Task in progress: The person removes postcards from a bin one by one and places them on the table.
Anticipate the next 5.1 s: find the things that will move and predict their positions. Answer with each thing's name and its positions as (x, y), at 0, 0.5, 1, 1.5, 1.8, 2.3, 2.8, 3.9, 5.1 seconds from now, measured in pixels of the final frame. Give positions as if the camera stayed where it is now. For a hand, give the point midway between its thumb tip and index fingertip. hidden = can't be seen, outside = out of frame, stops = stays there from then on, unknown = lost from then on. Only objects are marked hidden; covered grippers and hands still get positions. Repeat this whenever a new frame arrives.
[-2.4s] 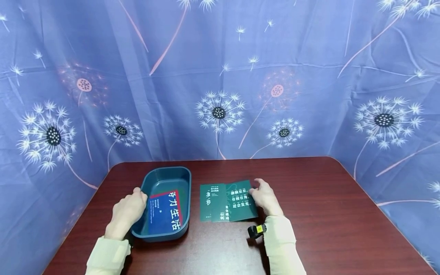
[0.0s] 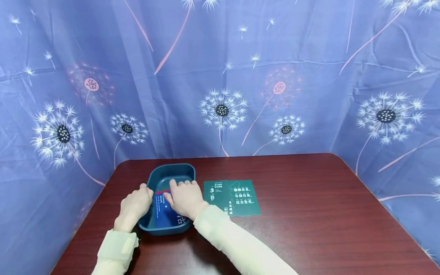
blue postcard with white text: (165, 212) (167, 210) (170, 208) (171, 207) (172, 207) (172, 205) (172, 203) (206, 175) (253, 191)
right hand: (171, 190) (172, 192) (173, 198) (174, 198) (176, 197) (178, 195) (179, 191) (217, 168) (263, 182)

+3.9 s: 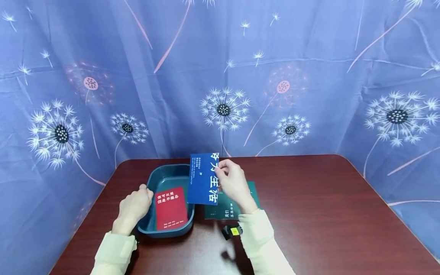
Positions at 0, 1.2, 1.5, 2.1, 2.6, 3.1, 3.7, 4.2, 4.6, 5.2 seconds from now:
blue postcard with white text: (204, 179) (253, 195) (254, 197) (256, 198) stops
right hand: (218, 170) (265, 185) (265, 189) (272, 185) (270, 179) (246, 175) (215, 176) (182, 190) (174, 203) (172, 202)

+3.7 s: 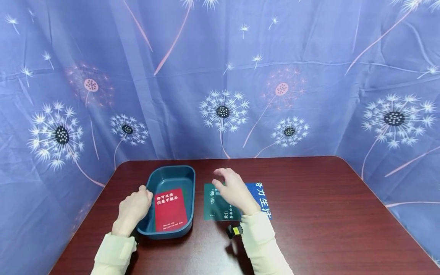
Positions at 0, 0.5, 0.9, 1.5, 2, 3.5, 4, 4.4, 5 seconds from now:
red postcard with two horizontal lines of text: (170, 210) (170, 210) (165, 209) (166, 211) (167, 209) (168, 205) (169, 195) (192, 186) (210, 182)
right hand: (215, 177) (182, 191) (173, 204) (171, 203) (171, 202) (174, 194) (176, 183) (199, 175) (219, 172)

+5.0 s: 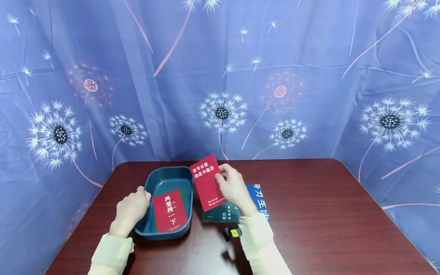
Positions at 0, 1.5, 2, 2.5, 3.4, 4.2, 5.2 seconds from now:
red postcard with two horizontal lines of text: (209, 183) (262, 199) stops
right hand: (217, 173) (270, 191) (269, 193) (272, 196) (275, 184) (244, 179) (187, 190)

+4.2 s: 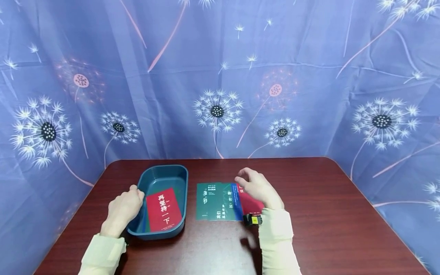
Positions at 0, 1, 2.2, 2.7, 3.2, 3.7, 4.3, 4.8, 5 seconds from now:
red postcard with one vertical line of text: (164, 210) (164, 210) (163, 208) (162, 206) (161, 207) (158, 204) (173, 188) (190, 186) (202, 186)
right hand: (239, 178) (181, 189) (161, 206) (166, 197) (169, 200) (164, 193) (185, 183) (203, 180) (215, 180)

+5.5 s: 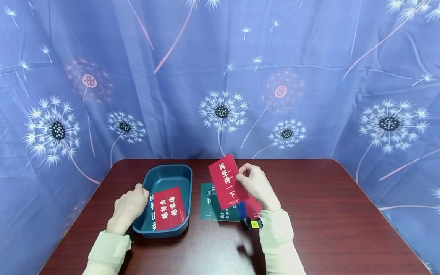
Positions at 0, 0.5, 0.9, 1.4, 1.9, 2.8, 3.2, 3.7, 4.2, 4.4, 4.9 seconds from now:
red postcard with one vertical line of text: (228, 182) (236, 183) (242, 186) (262, 194) (264, 197) (263, 200) stops
right hand: (241, 177) (250, 177) (257, 181) (276, 190) (277, 194) (279, 199) (281, 194) (258, 182) (233, 182) (222, 184) (200, 189)

